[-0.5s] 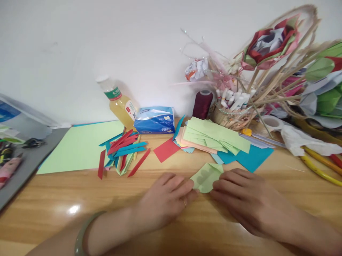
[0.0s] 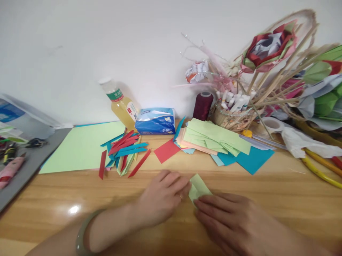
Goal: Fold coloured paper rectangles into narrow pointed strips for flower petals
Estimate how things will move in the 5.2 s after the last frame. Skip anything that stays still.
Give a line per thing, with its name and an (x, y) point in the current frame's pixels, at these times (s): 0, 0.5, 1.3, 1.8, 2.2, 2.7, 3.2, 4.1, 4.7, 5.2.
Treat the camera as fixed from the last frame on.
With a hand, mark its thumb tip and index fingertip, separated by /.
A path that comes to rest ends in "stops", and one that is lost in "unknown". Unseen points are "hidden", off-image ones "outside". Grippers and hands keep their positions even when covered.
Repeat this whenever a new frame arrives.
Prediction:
light green folded paper: (200, 191) (210, 208) (209, 210) (209, 211) (208, 211) (208, 212) (208, 212) (199, 178) (199, 185) (196, 183)
left hand: (184, 193)/(190, 185) (186, 199)/(196, 193) (186, 199)/(195, 193) (187, 201)/(194, 195) (186, 199)/(193, 193) (188, 203)/(195, 195) (187, 201)/(196, 194) (183, 191)/(188, 187) (186, 193)/(185, 192) (188, 194)/(185, 192)
right hand: (213, 223)/(193, 218) (206, 186)/(203, 186) (205, 184)/(204, 189) (211, 193)/(202, 194) (212, 195)/(201, 192) (212, 197)/(199, 190) (219, 198)/(206, 197) (218, 196)/(215, 198) (214, 191)/(209, 185) (213, 186)/(209, 189)

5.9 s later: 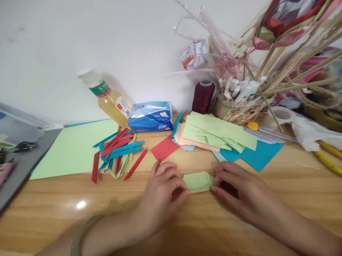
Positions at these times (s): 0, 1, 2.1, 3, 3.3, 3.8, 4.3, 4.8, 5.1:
light green folded paper: (197, 182) (198, 183) (200, 184) (208, 193) (203, 197) (198, 184) stops
left hand: (189, 189)/(186, 194) (185, 185)/(185, 191) (183, 205)/(191, 196) (193, 207)/(202, 200) (189, 202)/(196, 198) (186, 191)/(189, 185) (188, 190)/(190, 186) (187, 192)/(191, 191) (187, 192)/(188, 190)
right hand: (214, 183)/(217, 190) (215, 183)/(216, 191) (241, 215)/(216, 203) (236, 224)/(209, 220) (222, 195)/(204, 184) (214, 190)/(205, 184) (215, 187)/(208, 183) (217, 184)/(209, 185) (216, 184)/(212, 188)

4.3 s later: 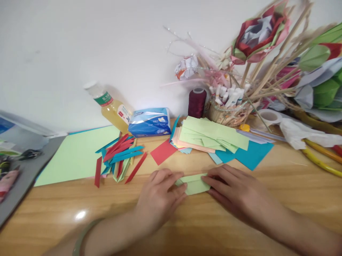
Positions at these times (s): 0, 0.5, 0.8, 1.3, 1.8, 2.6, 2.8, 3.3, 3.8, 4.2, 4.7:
left hand: (186, 190)/(188, 186) (185, 191)/(188, 191) (185, 192)/(186, 190) (184, 186)/(184, 189) (184, 181)/(185, 188) (182, 181)/(184, 186) (182, 182)/(183, 187) (183, 181)/(183, 186) (181, 180)/(182, 185) (182, 181)/(181, 184) (179, 191)/(185, 186)
right hand: (211, 186)/(205, 183) (212, 183)/(206, 185) (212, 183)/(209, 187) (209, 181)/(208, 185) (209, 178)/(210, 184) (208, 175)/(213, 182) (210, 176)/(214, 181) (215, 189)/(206, 192) (227, 217)/(208, 197) (200, 223)/(189, 191) outside/(188, 188)

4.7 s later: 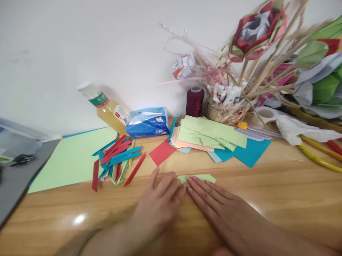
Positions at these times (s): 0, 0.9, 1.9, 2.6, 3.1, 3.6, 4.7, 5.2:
light green folded paper: (196, 179) (200, 182) (195, 181) (190, 183) (189, 189) (196, 188) (208, 194) (208, 194)
left hand: (179, 191)/(186, 186) (187, 194)/(187, 190) (185, 180)/(184, 186) (183, 178)/(183, 178) (187, 183)/(184, 180) (185, 186)/(190, 190) (195, 213)/(200, 196) (196, 226)/(202, 207)
right hand: outside/(188, 188) (235, 187)/(218, 182) (202, 177)/(203, 183) (202, 174)/(201, 179) (202, 182)/(200, 180) (206, 180)/(205, 186) (215, 201)/(199, 180) (216, 211)/(202, 173)

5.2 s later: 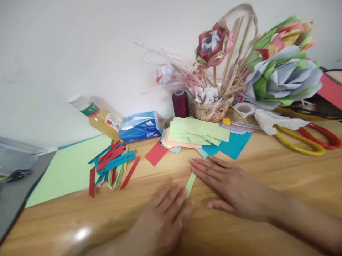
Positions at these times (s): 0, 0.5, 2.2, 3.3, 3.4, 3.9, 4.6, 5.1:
light green folded paper: (190, 184) (190, 185) (133, 148) stops
teal paper rectangle: (163, 131) (163, 131) (163, 131) (163, 131) (163, 131) (165, 122) (189, 166) (185, 167)
left hand: (187, 217)/(192, 200) (186, 224)/(189, 204) (208, 173)/(203, 172) (176, 149)/(174, 134) (174, 146)/(173, 135) (160, 128)/(160, 127) (182, 171)/(180, 171) (184, 176)/(179, 173)
right hand: (206, 201)/(191, 169) (206, 209)/(188, 174) (165, 251)/(147, 208) (198, 147)/(194, 130) (198, 146)/(194, 130) (199, 146)/(193, 130) (203, 166)/(194, 166) (198, 168)/(190, 163)

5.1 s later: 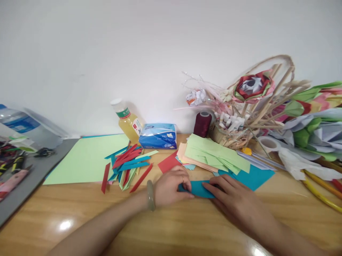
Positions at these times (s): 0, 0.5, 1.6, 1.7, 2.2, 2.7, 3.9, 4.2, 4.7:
teal paper rectangle: (199, 189) (200, 186) (205, 193) (207, 191) (208, 201) (202, 190) (191, 186) (190, 184) (184, 188)
left hand: (195, 198)/(190, 193) (194, 194)/(189, 192) (192, 187)/(189, 189) (193, 187)/(189, 189) (191, 188)/(186, 186) (189, 188)/(189, 190) (182, 192)/(183, 192) (178, 190)/(181, 192) (174, 192)/(177, 194)
right hand: (211, 194)/(203, 186) (216, 193)/(213, 195) (220, 196)/(215, 197) (221, 195)/(215, 196) (216, 195)/(210, 192) (218, 194)/(212, 194) (216, 197)/(206, 181) (216, 195)/(207, 175) (212, 199)/(201, 188)

